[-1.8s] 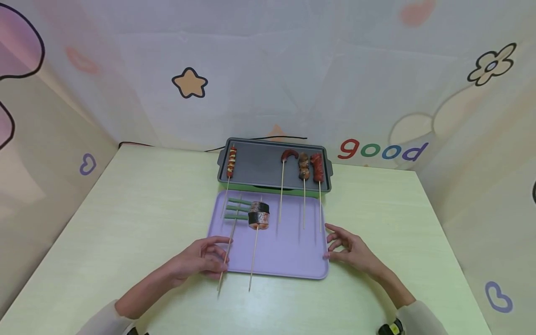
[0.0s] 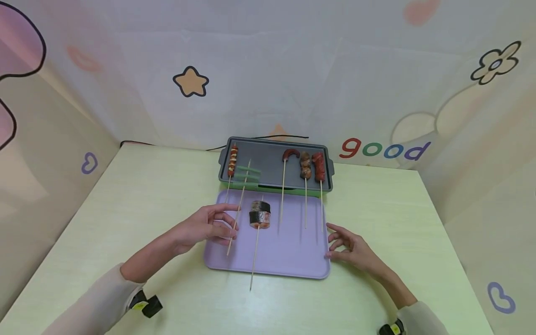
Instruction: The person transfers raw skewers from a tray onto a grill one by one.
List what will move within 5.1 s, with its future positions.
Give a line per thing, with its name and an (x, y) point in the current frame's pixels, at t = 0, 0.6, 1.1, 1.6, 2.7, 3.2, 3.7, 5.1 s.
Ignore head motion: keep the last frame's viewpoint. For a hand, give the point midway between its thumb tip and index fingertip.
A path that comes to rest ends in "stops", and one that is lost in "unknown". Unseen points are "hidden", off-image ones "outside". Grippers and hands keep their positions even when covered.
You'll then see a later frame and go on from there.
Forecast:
green bean skewer: (246, 177) (247, 164) stops
left hand: (242, 217) (246, 195) (247, 189) (247, 192) (247, 250) (250, 262) (255, 259) (257, 259)

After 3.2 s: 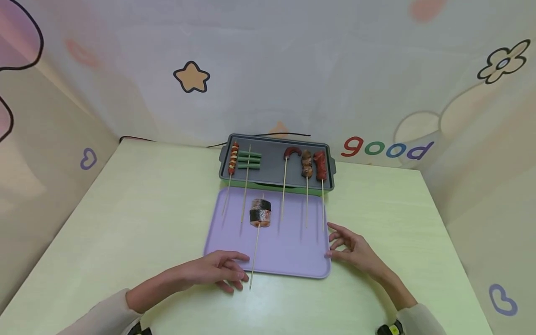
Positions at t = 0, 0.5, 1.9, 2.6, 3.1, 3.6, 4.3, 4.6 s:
seaweed-wrapped salmon skewer: (260, 214) (260, 215) (263, 215) (266, 206) (265, 192) (267, 176) (271, 166) (271, 166)
left hand: (250, 260) (255, 258) (257, 258) (256, 254) (259, 238) (265, 220) (270, 203) (271, 200)

